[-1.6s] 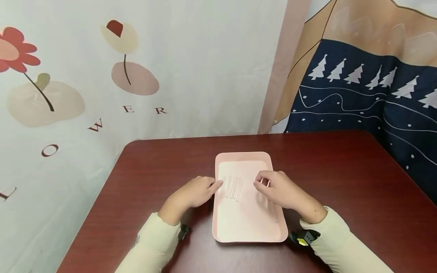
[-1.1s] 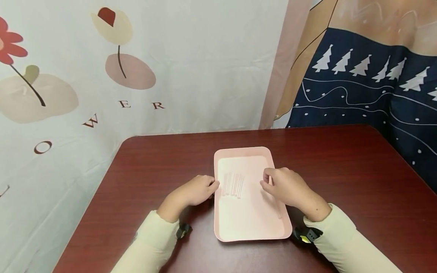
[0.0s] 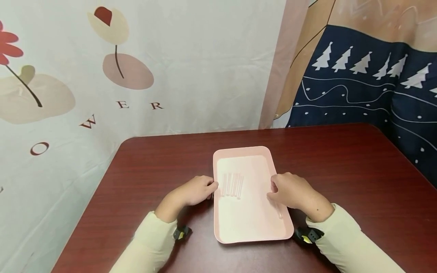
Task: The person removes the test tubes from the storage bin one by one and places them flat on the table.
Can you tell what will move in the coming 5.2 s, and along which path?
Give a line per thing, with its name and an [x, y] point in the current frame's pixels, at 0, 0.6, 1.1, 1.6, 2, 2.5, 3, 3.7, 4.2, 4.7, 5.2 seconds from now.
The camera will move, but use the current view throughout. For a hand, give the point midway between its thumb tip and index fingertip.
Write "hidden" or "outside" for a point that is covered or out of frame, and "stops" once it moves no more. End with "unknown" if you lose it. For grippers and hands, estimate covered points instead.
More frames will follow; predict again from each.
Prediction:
clear test tube: [278, 208] [278, 208] [278, 208] [277, 204] [274, 198] [274, 190] [280, 176] [285, 172] [287, 176] [285, 176] [279, 169]
right hand: [268, 195] [268, 198] [267, 198] [268, 195] [268, 188] [267, 178] [272, 168] [280, 165] [281, 169] [278, 169] [273, 163]

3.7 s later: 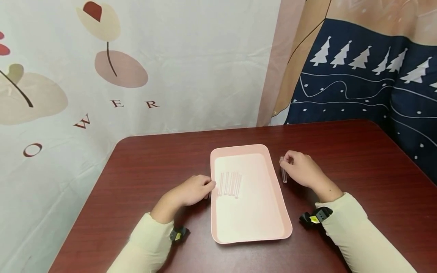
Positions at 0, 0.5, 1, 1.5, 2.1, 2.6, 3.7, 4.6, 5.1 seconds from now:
right hand: [278, 164] [280, 167] [276, 168] [271, 162] [273, 163] [274, 163] [274, 160] [253, 167] [244, 169]

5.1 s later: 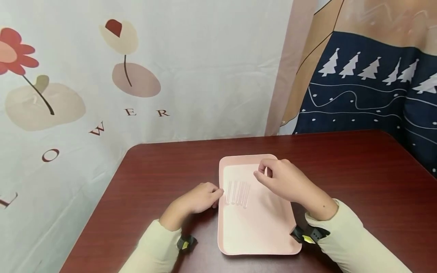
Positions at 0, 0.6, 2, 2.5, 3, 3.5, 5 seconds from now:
right hand: [253, 177] [245, 182] [241, 194] [242, 195] stops

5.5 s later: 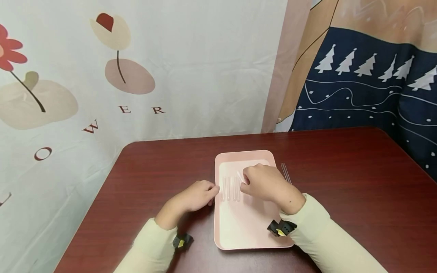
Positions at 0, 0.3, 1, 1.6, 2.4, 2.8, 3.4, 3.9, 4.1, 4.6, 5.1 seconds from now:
clear test tube: [242, 180] [243, 176] [246, 168] [264, 156] [285, 160] [288, 162] [290, 167] [291, 171] stops
right hand: [242, 187] [244, 183] [247, 177] [261, 163] [282, 165] [285, 165] [287, 171] stops

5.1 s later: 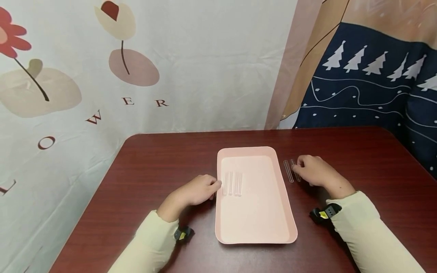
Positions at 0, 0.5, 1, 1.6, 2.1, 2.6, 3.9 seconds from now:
right hand: [291, 170] [286, 166] [278, 162] [273, 161] [264, 163] [251, 164] [229, 168]

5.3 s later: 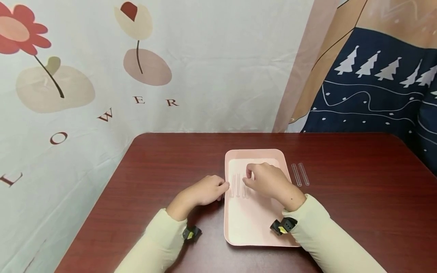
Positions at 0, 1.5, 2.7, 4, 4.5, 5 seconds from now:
clear test tube: [245, 187] [249, 187] [249, 186] [248, 172] [253, 167] [255, 162]
right hand: [241, 180] [245, 188] [247, 190] [249, 181] [251, 175] [254, 171]

